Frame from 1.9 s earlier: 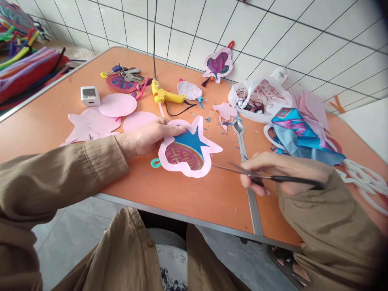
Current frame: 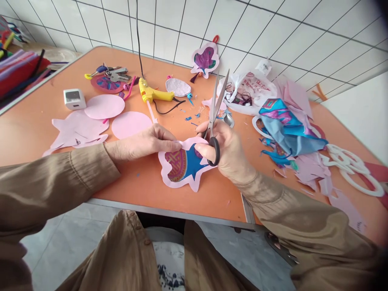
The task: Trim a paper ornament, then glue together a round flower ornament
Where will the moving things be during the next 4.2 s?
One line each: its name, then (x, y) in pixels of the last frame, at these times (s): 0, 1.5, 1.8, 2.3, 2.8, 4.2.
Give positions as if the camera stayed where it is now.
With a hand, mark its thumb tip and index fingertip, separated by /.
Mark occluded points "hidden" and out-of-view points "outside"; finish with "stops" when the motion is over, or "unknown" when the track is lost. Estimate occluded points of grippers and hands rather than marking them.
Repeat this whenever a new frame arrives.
pink paper ornament with blue fabric, green loop and tassel: (185, 163) (187, 169) (188, 169) (186, 172) (183, 172) (185, 177)
black-handled scissors: (212, 126) (208, 128) (208, 128) (205, 129) (208, 131) (221, 120)
left hand: (184, 148)/(175, 161) (187, 150)/(177, 152) (188, 153)/(176, 152) (196, 157)/(180, 157) (191, 154)/(173, 153) (196, 152)/(177, 158)
right hand: (191, 146)/(200, 132) (185, 149)/(196, 136) (188, 148)/(197, 135) (182, 151)/(195, 139) (193, 142)/(205, 129) (218, 129)/(222, 129)

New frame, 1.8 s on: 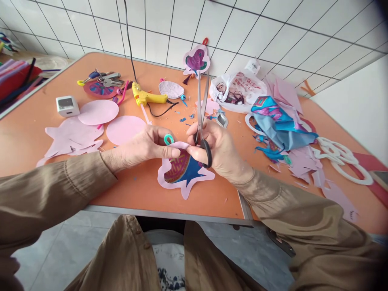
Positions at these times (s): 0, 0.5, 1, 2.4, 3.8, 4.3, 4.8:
pink paper ornament with blue fabric, green loop and tassel: (183, 170) (182, 173) (179, 173) (181, 178) (186, 158) (146, 96) (170, 105)
black-handled scissors: (201, 129) (197, 131) (204, 130) (220, 119) (170, 113) outside hidden
left hand: (183, 154)/(171, 154) (190, 158)/(175, 158) (185, 155)/(169, 155) (190, 153)/(173, 160) (182, 124)/(165, 139) (124, 49)/(125, 52) (158, 57)/(158, 66)
right hand: (182, 150)/(191, 137) (177, 152)/(188, 140) (188, 143)/(199, 130) (212, 129)/(216, 128) (174, 159)/(172, 152) (170, 157)/(167, 133) (200, 127)/(196, 122)

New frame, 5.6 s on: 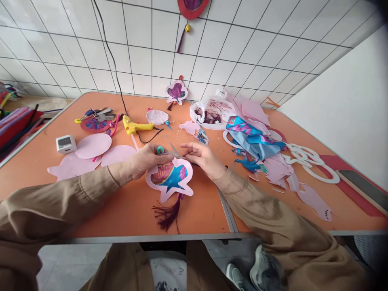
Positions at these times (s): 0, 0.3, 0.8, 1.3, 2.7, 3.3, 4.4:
pink paper ornament with blue fabric, green loop and tassel: (170, 177) (168, 177) (174, 149) (179, 126) (202, 116) (199, 127) (182, 137)
black-handled scissors: (180, 157) (183, 169) stops
left hand: (180, 161)/(168, 163) (180, 162)/(167, 162) (169, 129)/(164, 140) (174, 145)/(176, 147) (178, 156)/(178, 147) (167, 131)/(163, 148) (167, 131)/(172, 139)
right hand: (184, 155)/(181, 146) (184, 148)/(185, 156) (180, 134)/(189, 144) (180, 109)/(188, 119) (206, 89)/(213, 95) (207, 96)/(213, 106) (177, 115)/(205, 125)

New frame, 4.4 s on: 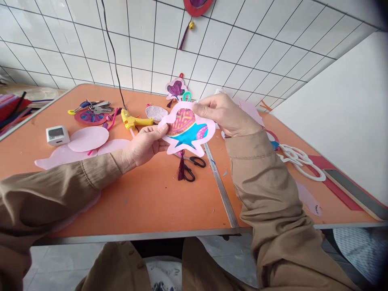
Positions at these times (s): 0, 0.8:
pink paper ornament with blue fabric, green loop and tassel: (187, 129) (173, 111)
left hand: (171, 123)/(175, 133) (176, 130)/(173, 140)
right hand: (185, 104)/(211, 119) (201, 90)/(192, 121)

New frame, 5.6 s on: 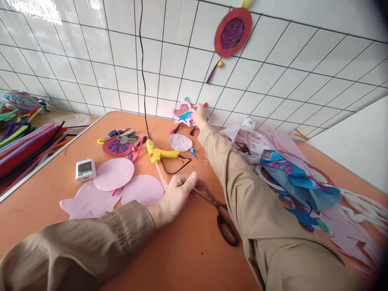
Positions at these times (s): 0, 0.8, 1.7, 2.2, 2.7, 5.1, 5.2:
black-handled scissors: (218, 210) (218, 210) (221, 209) (224, 216) (222, 214) (230, 213) (230, 213)
left hand: (200, 170)/(207, 191) (206, 183)/(196, 191) (209, 193)/(203, 194) (214, 211)/(206, 216) (216, 220)/(205, 226) (233, 246)/(211, 231) (233, 246)/(211, 231)
right hand: (192, 114)/(191, 110) (195, 103)/(196, 107) (219, 222)/(242, 242) (220, 226)/(239, 245) (220, 229)/(240, 250) unknown

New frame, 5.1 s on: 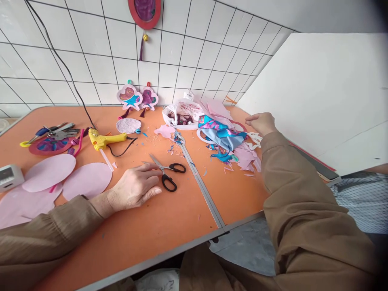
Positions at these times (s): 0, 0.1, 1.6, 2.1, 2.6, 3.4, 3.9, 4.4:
blue patterned cloth: (219, 133) (219, 133) (248, 117) (223, 119) (211, 140) (230, 110) (223, 122) (223, 122)
white paper ring: (203, 135) (203, 135) (203, 135) (203, 135) (203, 135) (203, 135) (206, 136) (211, 124)
left hand: (161, 190)/(155, 189) (161, 190)/(154, 189) (162, 190)/(156, 188) (162, 190)/(158, 187) (162, 189)/(156, 188) (162, 190)/(157, 189) (164, 191)/(160, 189) (164, 191)/(163, 188)

